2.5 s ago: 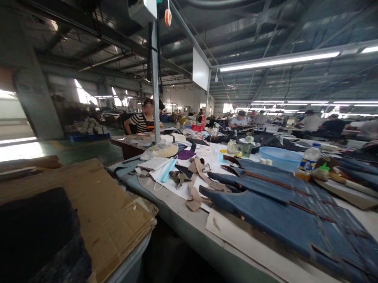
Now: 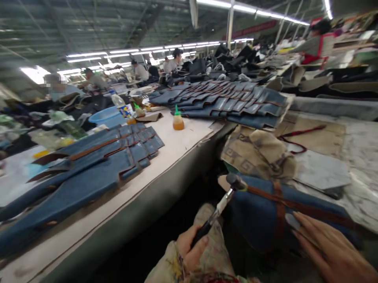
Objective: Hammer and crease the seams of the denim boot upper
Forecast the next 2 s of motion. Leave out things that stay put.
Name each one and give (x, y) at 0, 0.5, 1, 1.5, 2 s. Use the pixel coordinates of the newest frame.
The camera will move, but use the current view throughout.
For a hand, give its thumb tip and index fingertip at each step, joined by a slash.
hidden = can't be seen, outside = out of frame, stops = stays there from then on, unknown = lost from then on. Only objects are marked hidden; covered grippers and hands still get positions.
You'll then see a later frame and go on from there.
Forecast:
black-handled hammer: (217, 211) (249, 193) (257, 203) (256, 195) (290, 213)
small grey creasing tool: hidden (305, 225) (306, 228) (310, 233) (316, 239)
left hand: (205, 235)/(207, 231) (235, 215)/(231, 211) (235, 216)/(233, 214) (238, 213)/(237, 212) (267, 222)/(261, 221)

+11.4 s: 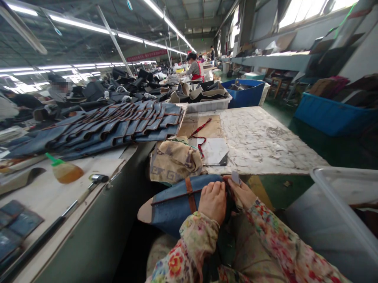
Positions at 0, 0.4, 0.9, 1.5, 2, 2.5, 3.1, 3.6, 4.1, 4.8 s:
small grey creasing tool: (235, 178) (224, 182) (211, 187) (193, 194) (192, 195) (190, 197) (191, 192) (206, 191) (175, 200) (155, 205)
left hand: (223, 193)/(224, 183) (221, 194)/(221, 184) (206, 196)/(208, 187) (184, 209)/(186, 196) (183, 208)/(183, 199) (185, 207)/(188, 198) (185, 206)/(189, 197) (178, 211)/(180, 199) (170, 216)/(171, 202) (151, 220)/(151, 206)
right hand: (229, 177)/(224, 177) (231, 188)/(225, 179) (217, 194)/(210, 187) (197, 201)/(190, 196) (196, 199)/(189, 195) (194, 199)/(189, 196) (197, 196)/(191, 191) (211, 197)/(204, 191) (183, 203)/(174, 201) (163, 209)/(154, 206)

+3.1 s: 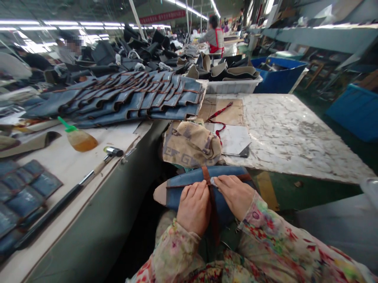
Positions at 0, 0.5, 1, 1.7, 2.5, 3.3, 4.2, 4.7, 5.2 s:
black-handled hammer: (83, 182) (83, 182) (83, 182) (83, 182) (85, 182) (191, 204) (188, 206) (97, 184) (72, 191)
small grey creasing tool: (213, 182) (232, 184) (195, 187) (173, 188) (215, 193) (231, 192) stops
blue denim boot upper with brown trim: (208, 195) (210, 200) (208, 199) (209, 199) (211, 204) (211, 203) (213, 200) (211, 203) (210, 202)
left hand: (207, 196)/(211, 186) (199, 199)/(202, 187) (190, 203)/(192, 189) (169, 202)/(169, 189) (66, 203)/(64, 196) (169, 233)/(171, 222) (167, 247)/(169, 226) (84, 211)/(85, 203) (105, 207)/(105, 194)
right hand: (220, 188)/(213, 180) (239, 192)/(229, 184) (205, 192)/(193, 187) (182, 194)/(172, 189) (226, 204)/(212, 195) (241, 203)/(229, 191) (241, 204)/(230, 192) stops

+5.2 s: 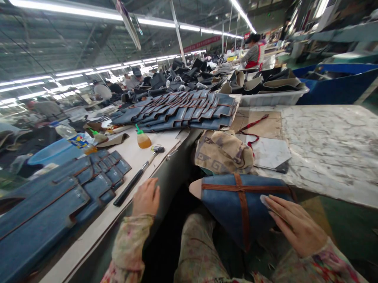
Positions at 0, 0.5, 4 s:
small grey creasing tool: (265, 200) (312, 190) hidden
blue denim boot upper with brown trim: (50, 216) (50, 216) (205, 200)
left hand: (158, 187)/(158, 179) (202, 194)/(204, 185) (74, 120)/(106, 125)
right hand: (274, 215)/(265, 198) (303, 193)/(298, 190) unknown

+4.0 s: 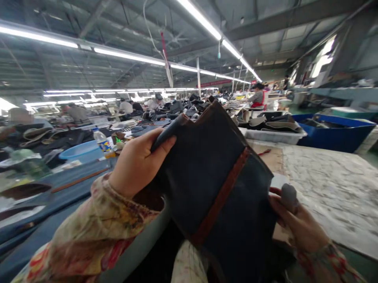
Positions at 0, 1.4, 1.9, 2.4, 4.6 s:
small grey creasing tool: hidden (300, 159) (238, 172) (294, 224) hidden
blue denim boot upper with brown trim: (219, 189) (209, 168) (221, 202) (240, 234) (261, 235)
left hand: (175, 139)/(173, 142) (154, 164)/(154, 156) (186, 209)/(186, 200) (192, 207)/(192, 200) (257, 204)/(250, 215)

